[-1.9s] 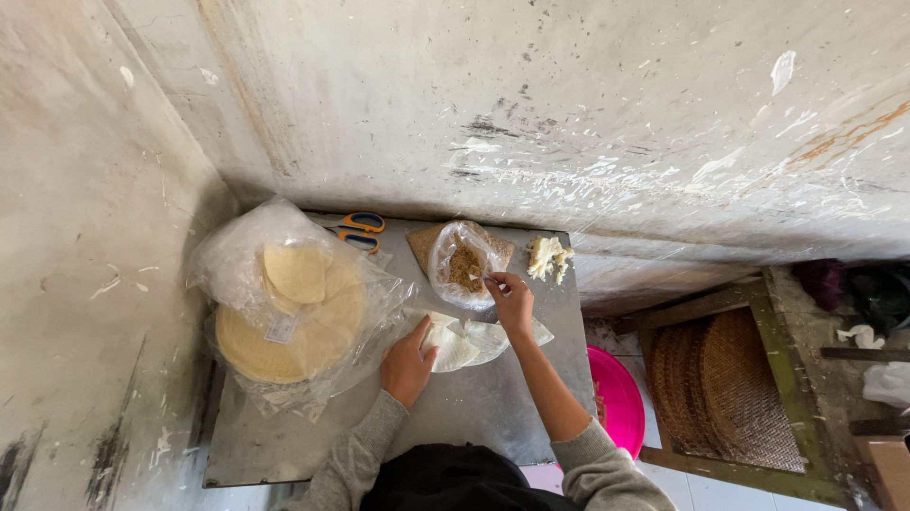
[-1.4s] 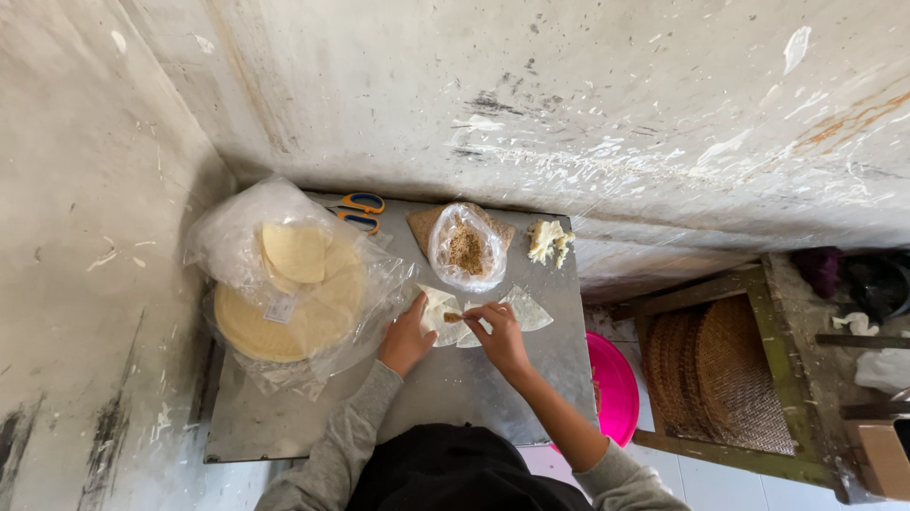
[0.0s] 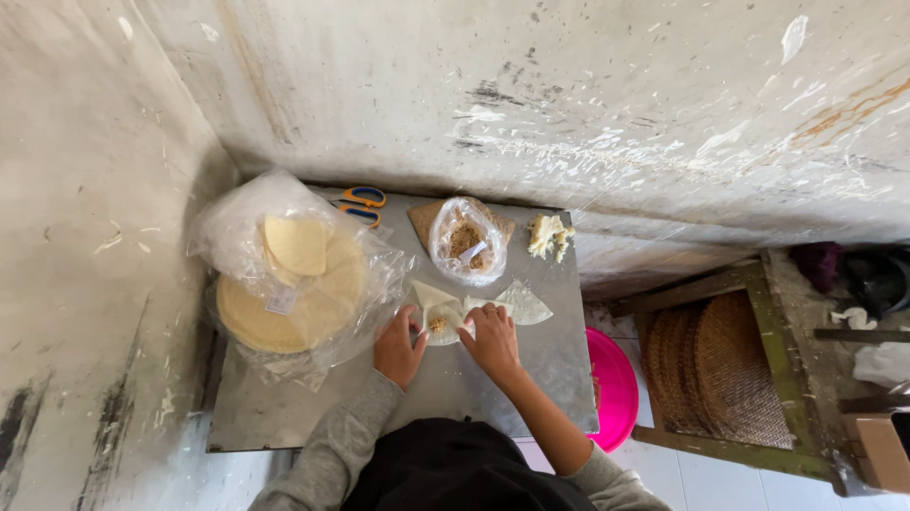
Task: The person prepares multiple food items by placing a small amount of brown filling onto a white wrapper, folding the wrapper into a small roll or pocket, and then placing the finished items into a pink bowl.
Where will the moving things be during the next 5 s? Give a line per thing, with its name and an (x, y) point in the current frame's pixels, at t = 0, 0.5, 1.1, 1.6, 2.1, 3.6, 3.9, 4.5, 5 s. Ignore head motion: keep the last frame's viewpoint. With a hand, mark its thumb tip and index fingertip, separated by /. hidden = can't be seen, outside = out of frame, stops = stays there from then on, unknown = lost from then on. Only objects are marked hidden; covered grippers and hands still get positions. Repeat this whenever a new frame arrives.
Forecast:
white wedge-shaped wrapper: (441, 325) (438, 324) (434, 314) (434, 312) (432, 316) (437, 336) (573, 330) hidden hidden
white wedge-shaped wrapper: (429, 295) (429, 295) (429, 295) (429, 295) (429, 295) (429, 295) (429, 295) (485, 314) (458, 315)
left hand: (426, 335)/(413, 307) (433, 349)/(424, 324) (432, 322)/(427, 319) (426, 325)/(425, 319) (430, 320)/(422, 318) (415, 309)/(419, 288) (415, 289)/(411, 272) (467, 315)/(472, 289) (445, 319)/(437, 302)
right hand: (462, 332)/(470, 323) (442, 337)/(448, 309) (441, 320)/(442, 300) (455, 326)/(441, 314) (440, 322)/(445, 316) (437, 344)/(432, 322) (572, 332)/(579, 331) (507, 259)/(503, 249) (489, 259)/(490, 257)

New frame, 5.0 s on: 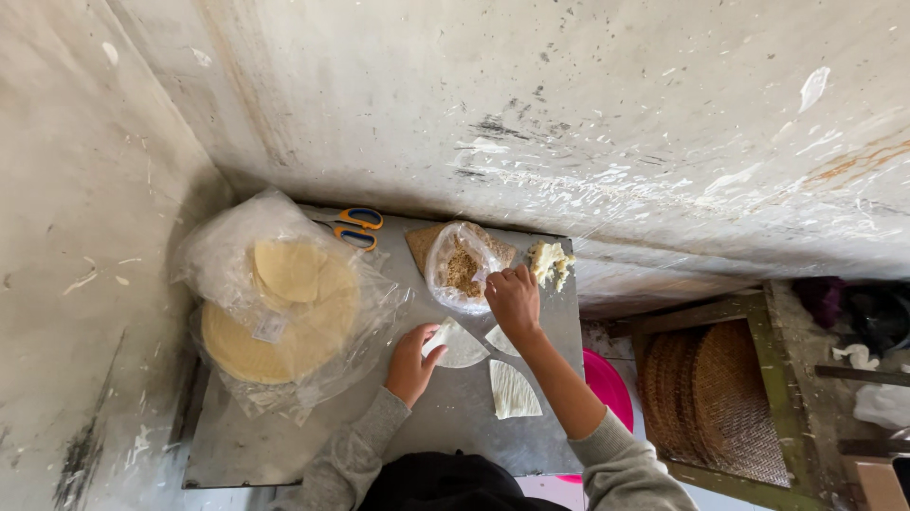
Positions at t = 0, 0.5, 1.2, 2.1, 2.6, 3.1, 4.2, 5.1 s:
small clear plastic spoon: (482, 275) (478, 275) (462, 338) (471, 271) (464, 262) stops
left hand: (443, 347)/(435, 328) (436, 345)/(430, 324) (439, 352)/(429, 327) (444, 364)/(437, 332) (446, 372)/(451, 349) (445, 366)/(451, 345) (446, 337)/(441, 335) (446, 363)/(440, 359)
right hand: (489, 285)/(491, 283) (476, 273)/(477, 272) (476, 340)/(473, 337) (482, 277)/(482, 274) (477, 355)/(485, 351) (452, 361)/(453, 346) (463, 337)/(460, 332) (463, 365)/(467, 359)

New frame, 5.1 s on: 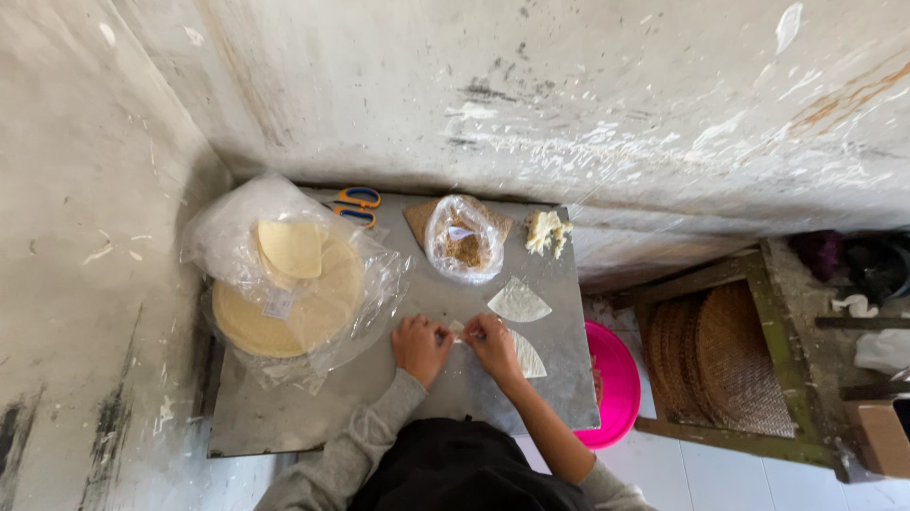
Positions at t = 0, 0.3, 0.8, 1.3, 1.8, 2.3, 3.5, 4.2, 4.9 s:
small clear plastic spoon: (459, 233) (459, 233) (459, 233) (459, 233) (459, 233) (465, 234) (479, 284) (459, 312) (467, 232)
white wedge-shaped wrapper: (456, 331) (451, 334) (483, 312) (620, 389) hidden hidden hidden hidden hidden
white wedge-shaped wrapper: (528, 356) (528, 356) (528, 356) (525, 361) (506, 365) (457, 304) (457, 317) (450, 313) (459, 315)
left hand: (449, 336)/(443, 333) (438, 325)/(423, 307) (448, 326)/(439, 310) (513, 343)/(513, 332) (502, 342)/(511, 336) (450, 340)/(449, 310) (436, 320)/(428, 317) (439, 323)/(429, 319) (447, 333)/(440, 311)
right hand: (466, 336)/(469, 330) (469, 356)/(461, 329) (486, 320)/(488, 301) (642, 354)/(643, 348) (500, 252)/(500, 241) (474, 239)/(479, 236) (487, 289)/(488, 286) (478, 321)/(477, 320) (475, 246)/(476, 229)

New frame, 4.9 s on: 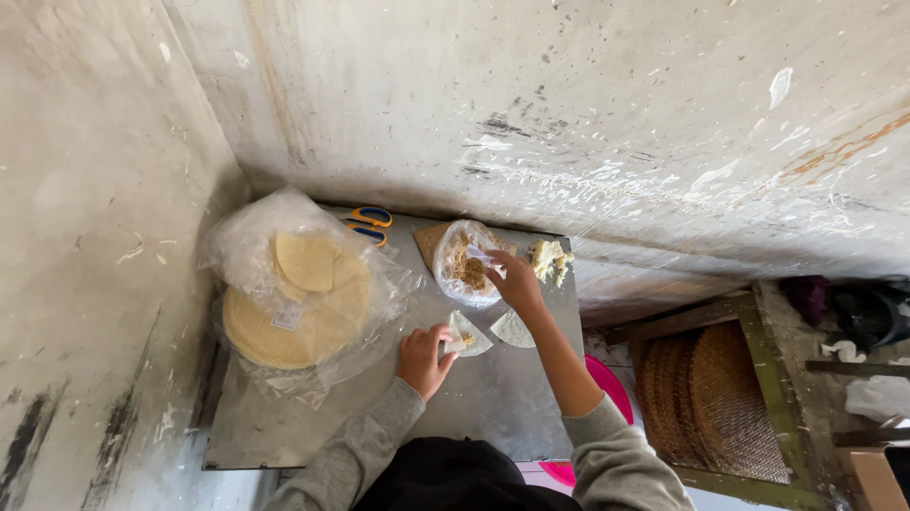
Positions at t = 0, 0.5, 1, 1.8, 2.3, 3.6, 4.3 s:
white wedge-shaped wrapper: (466, 336) (464, 334) (460, 334) (460, 328) (461, 324) (460, 351) (460, 364)
left hand: (454, 354)/(448, 332) (443, 357)/(449, 337) (445, 351)/(454, 336) (455, 338)/(446, 332) (453, 335)/(448, 329) (454, 354)/(449, 352) (456, 316)/(451, 307)
right hand: (485, 270)/(487, 254) (479, 346)/(487, 341) (473, 339)/(469, 325) (466, 337)/(469, 332) (464, 338)/(466, 330) (472, 361)/(472, 353) (471, 370)/(465, 365)

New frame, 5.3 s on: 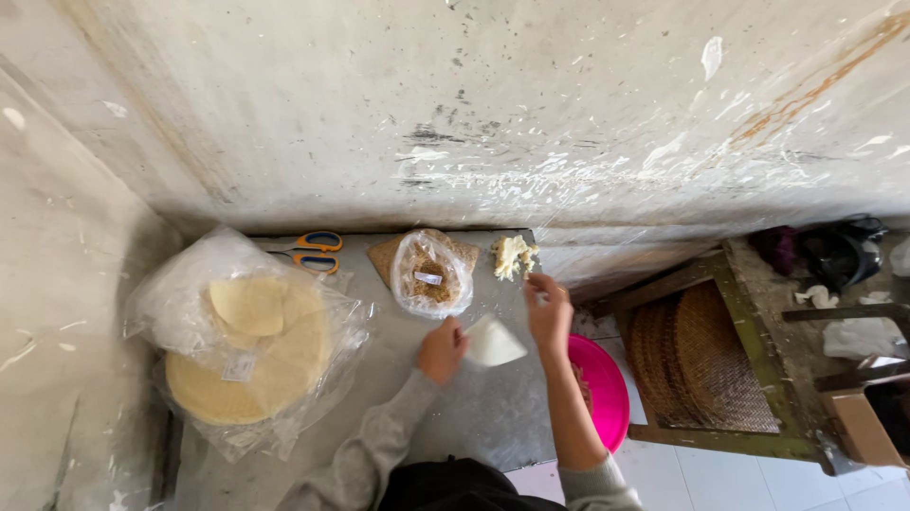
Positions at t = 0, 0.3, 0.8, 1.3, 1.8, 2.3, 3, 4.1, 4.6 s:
small clear plastic spoon: (428, 278) (426, 279) (439, 279) (435, 280) (446, 294) (432, 370) (439, 362) (434, 290) (434, 290)
white wedge-shaped wrapper: (492, 342) (433, 365) (429, 365) (428, 366) (428, 366) (426, 372) (428, 375) (427, 368) (424, 361)
left hand: (468, 336)/(458, 332) (411, 360)/(404, 357) (414, 370)/(405, 360) (416, 368)/(404, 356) (411, 367)/(401, 350) (406, 364)/(399, 354) (411, 376)/(398, 355) (415, 391)/(418, 366) (415, 372)/(414, 366)
right hand: (528, 286)/(530, 277) (437, 283)/(436, 273) (450, 280)/(449, 279) (438, 277)/(439, 275) (450, 300)/(452, 296) (447, 370)/(446, 371) (451, 354)/(451, 357) (427, 382)/(435, 361) (426, 395)/(428, 369)

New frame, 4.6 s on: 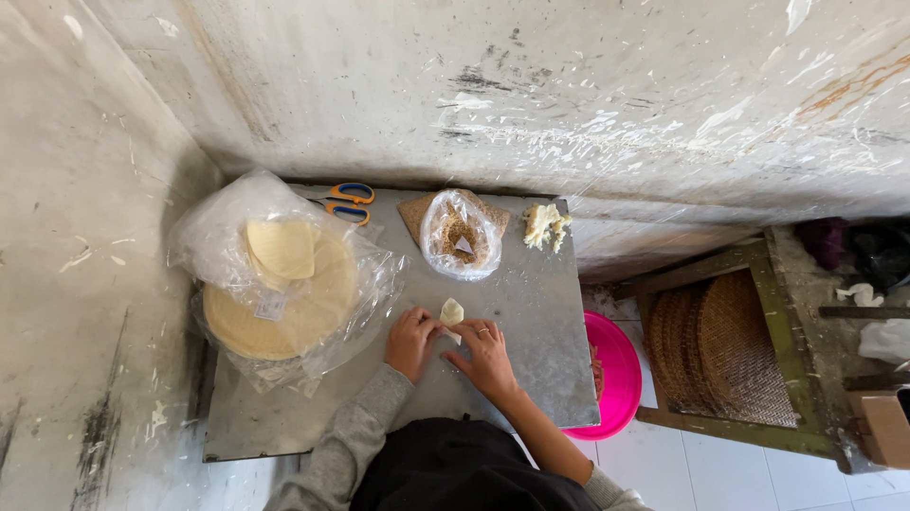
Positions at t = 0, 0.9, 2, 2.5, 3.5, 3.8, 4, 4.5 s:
white wedge-shaped wrapper: (451, 321) (454, 317) (451, 358) (448, 342) (475, 357) (475, 347) (498, 331) (520, 333)
left hand: (440, 331)/(439, 326) (447, 324)/(442, 321) (443, 359)/(434, 356) (424, 353)/(410, 337) (467, 358)/(466, 350) (468, 351)/(465, 342) (491, 336)/(488, 324) (515, 336)/(514, 323)
right hand: (450, 354)/(454, 329) (456, 327)/(459, 322) (457, 357)/(459, 351) (464, 351)/(453, 327) (540, 271)/(530, 244) (542, 274)/(524, 261) (543, 309)/(528, 295) (538, 280)/(524, 246)

